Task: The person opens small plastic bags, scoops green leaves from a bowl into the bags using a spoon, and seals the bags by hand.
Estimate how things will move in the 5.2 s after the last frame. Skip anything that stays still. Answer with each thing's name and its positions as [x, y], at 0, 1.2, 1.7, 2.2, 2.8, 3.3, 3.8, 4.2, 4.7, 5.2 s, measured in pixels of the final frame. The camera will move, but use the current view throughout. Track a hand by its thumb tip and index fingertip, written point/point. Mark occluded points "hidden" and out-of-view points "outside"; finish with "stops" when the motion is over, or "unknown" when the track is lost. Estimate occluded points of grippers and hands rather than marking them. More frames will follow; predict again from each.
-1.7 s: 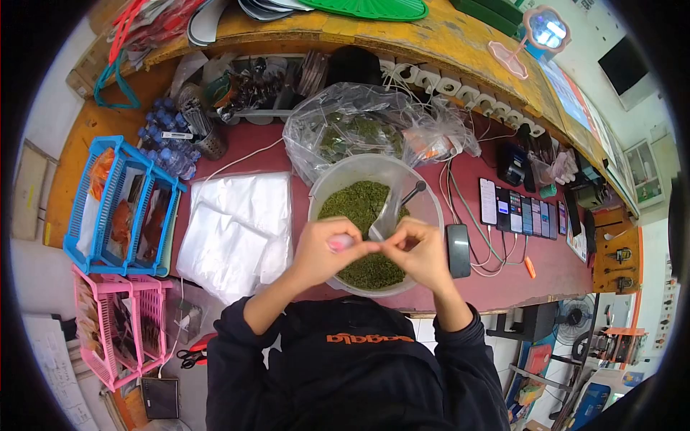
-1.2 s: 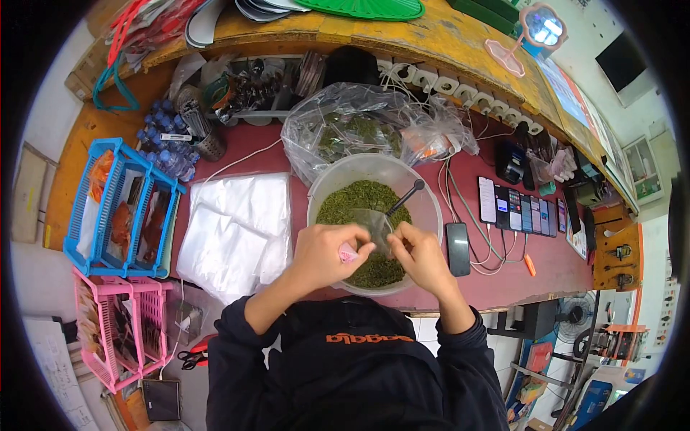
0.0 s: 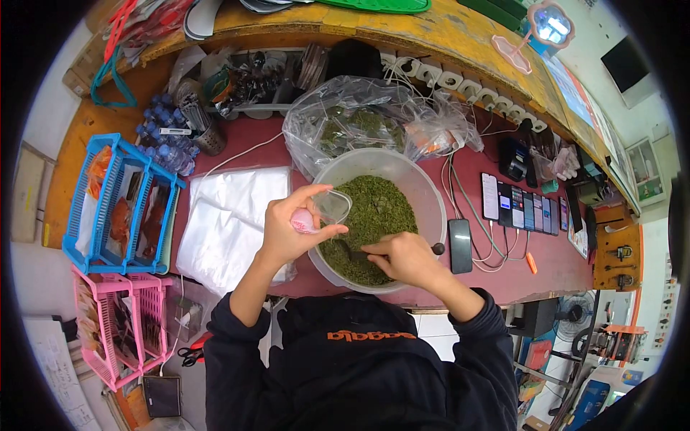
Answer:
black long-handled spoon: [375, 254] [428, 208] [428, 208] [428, 208] [428, 208] [428, 208] [428, 208] [428, 208] [428, 208] [401, 230]
bundle of small zip bags with red strips: [304, 221] [334, 228] [340, 231] [354, 248] [343, 230] [348, 232] [333, 234] [353, 255] [361, 245] [312, 222]
small clear zip bag: [332, 207] [370, 239] [380, 241] [384, 256] [451, 127] hidden hidden hidden hidden hidden
small clear zip bag: hidden hidden hidden hidden hidden hidden [393, 211] [371, 233] [379, 236] [345, 210]
left hand: [342, 229]/[330, 189] [360, 234]/[359, 202] [367, 230]/[368, 226] [381, 246]/[382, 244] [351, 201]/[364, 196] [367, 215]/[376, 208] [360, 229]/[360, 233] [369, 248]/[363, 240] [379, 254]/[380, 214] [348, 228]/[341, 194]
right hand: [374, 258]/[367, 248] [387, 239]/[386, 230] [397, 236]/[398, 239] [387, 248]/[392, 249] [443, 172]/[453, 166] [380, 221]/[379, 215] [393, 234]/[399, 234] [386, 236]/[396, 242] [397, 248]/[390, 233] [385, 238]/[381, 236]

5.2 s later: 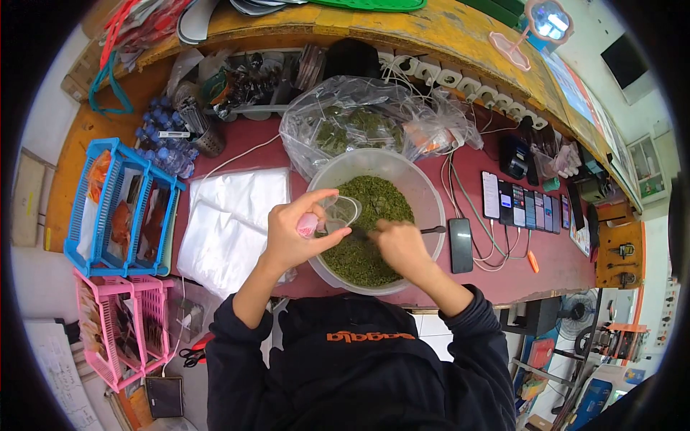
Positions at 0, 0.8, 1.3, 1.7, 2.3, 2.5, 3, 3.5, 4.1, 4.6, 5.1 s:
black long-handled spoon: [397, 232] [427, 235] [399, 252] [414, 236] [426, 240] [430, 239] [425, 227] [409, 248] stops
bundle of small zip bags with red strips: [307, 224] [320, 219] [306, 218] [309, 218] [314, 223] [324, 227] [344, 229] [331, 230] [340, 241] [339, 229] [341, 229]
small clear zip bag: [341, 212] [342, 207] [334, 206] [338, 207] [340, 211] [346, 218] [361, 220] [364, 237] [378, 250] [450, 130] hidden
left hand: [344, 230]/[336, 196] [350, 228]/[342, 193] [334, 224]/[326, 189] [338, 225]/[330, 191] [342, 229]/[333, 195] [350, 236]/[342, 202] [370, 237]/[359, 202] [356, 234]/[353, 200] [369, 238]/[372, 233] [349, 209]/[358, 198] [364, 219]/[369, 206]
right hand: [383, 239]/[379, 237] [407, 237]/[405, 232] [394, 257]/[391, 250] [393, 245]/[389, 243] [410, 244]/[409, 238] [417, 244]/[415, 237] [421, 228]/[417, 220] [384, 238]/[383, 233] [380, 242]/[384, 241] [442, 172]/[448, 162] [369, 228]/[372, 223]

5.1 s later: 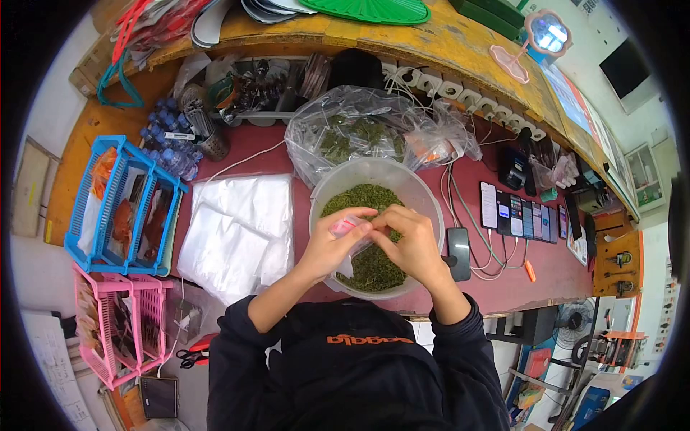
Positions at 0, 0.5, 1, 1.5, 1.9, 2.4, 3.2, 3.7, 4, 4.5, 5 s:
black long-handled spoon: [443, 259] [443, 259] [443, 259] [443, 259] [392, 252] [426, 247] [397, 223] stops
bundle of small zip bags with red strips: [345, 234] [343, 243] [350, 252] [368, 254] [320, 232] [323, 228] [364, 250] [331, 234] [342, 246] [345, 237] [335, 230]
small clear zip bag: hidden [381, 222] [380, 236] [383, 245] [348, 221] [347, 220] [373, 228] [375, 248] [376, 256] [440, 141] hidden
left hand: [366, 224]/[372, 212] [369, 247]/[362, 246] [372, 247]/[363, 242] [384, 256]/[387, 228] [347, 236]/[345, 200] [349, 240]/[345, 204] [379, 253]/[370, 205] [362, 236]/[365, 233] [370, 244]/[372, 241] [355, 213]/[370, 210] [360, 222]/[367, 219]
right hand: [372, 233]/[375, 228] [377, 249]/[385, 249] [396, 244]/[404, 249] [392, 248]/[395, 232] [382, 258]/[377, 256] [412, 251]/[415, 244] [383, 241]/[383, 233] [392, 249]/[394, 244] [384, 251]/[386, 249] [429, 182]/[439, 168] [391, 217]/[393, 210]

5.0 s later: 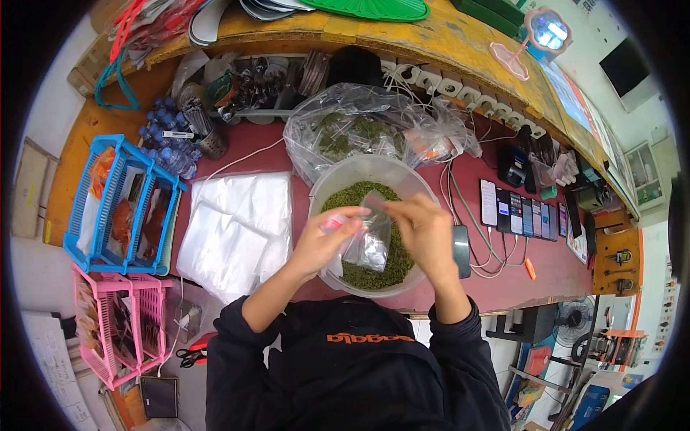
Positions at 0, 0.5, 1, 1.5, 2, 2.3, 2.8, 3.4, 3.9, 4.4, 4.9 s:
black long-handled spoon: [396, 220] [396, 220] [396, 220] [391, 222] [379, 255] [421, 241] [425, 229] [411, 239] stops
bundle of small zip bags with red strips: [334, 227] [354, 260] [344, 247] [320, 230] [310, 224] [313, 224] [345, 232] [329, 227] [340, 242] [346, 238] [343, 232]
small clear zip bag: [369, 235] [380, 257] [377, 252] [346, 218] [334, 210] [337, 211] [360, 223] [369, 237] [377, 251] [436, 136] hidden
left hand: [359, 220]/[366, 217] [378, 256]/[369, 257] [358, 252]/[351, 244] [345, 233]/[341, 202] [343, 231]/[328, 193] [344, 231]/[330, 198] [373, 244]/[359, 209] [358, 234]/[362, 226] [368, 240]/[371, 237] [359, 215]/[370, 207] [365, 221]/[373, 222]
right hand: [391, 214]/[392, 207] [375, 256]/[390, 269] [399, 259]/[399, 250] [379, 232]/[373, 227] [372, 262]/[368, 254] [407, 245]/[404, 235] [423, 235]/[419, 222] [390, 239]/[389, 230] [381, 248]/[382, 244] [424, 174]/[427, 160] [388, 225]/[392, 220]

